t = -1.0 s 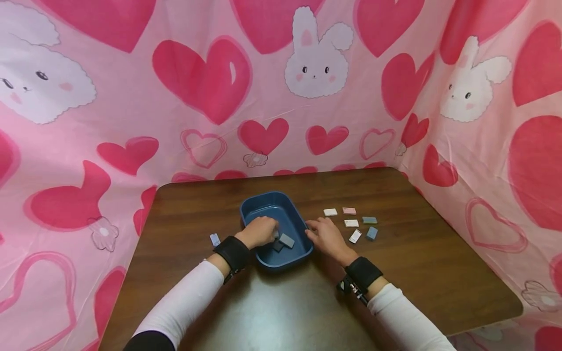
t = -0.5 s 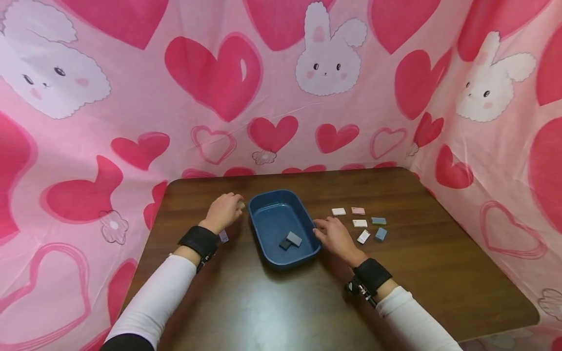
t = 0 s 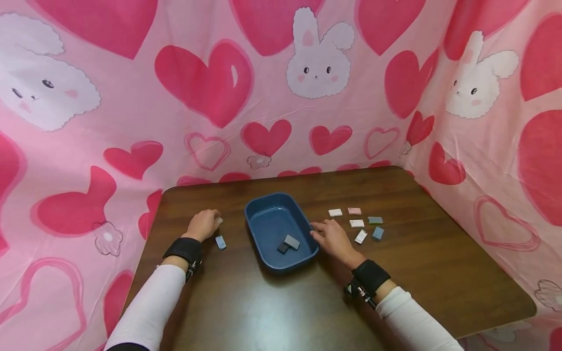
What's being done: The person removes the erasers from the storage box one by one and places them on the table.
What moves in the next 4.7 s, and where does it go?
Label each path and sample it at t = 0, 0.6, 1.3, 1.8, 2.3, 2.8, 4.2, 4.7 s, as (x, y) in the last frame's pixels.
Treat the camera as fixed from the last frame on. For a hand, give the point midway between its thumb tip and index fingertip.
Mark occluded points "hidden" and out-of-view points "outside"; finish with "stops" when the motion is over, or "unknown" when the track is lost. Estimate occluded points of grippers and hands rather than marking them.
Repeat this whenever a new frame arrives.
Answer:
gray eraser: (292, 242) (292, 242) hidden hidden (268, 214) (233, 224) stops
left hand: (215, 220) (236, 204) (293, 249) (293, 248) (263, 217) (228, 227) (290, 247) (286, 248)

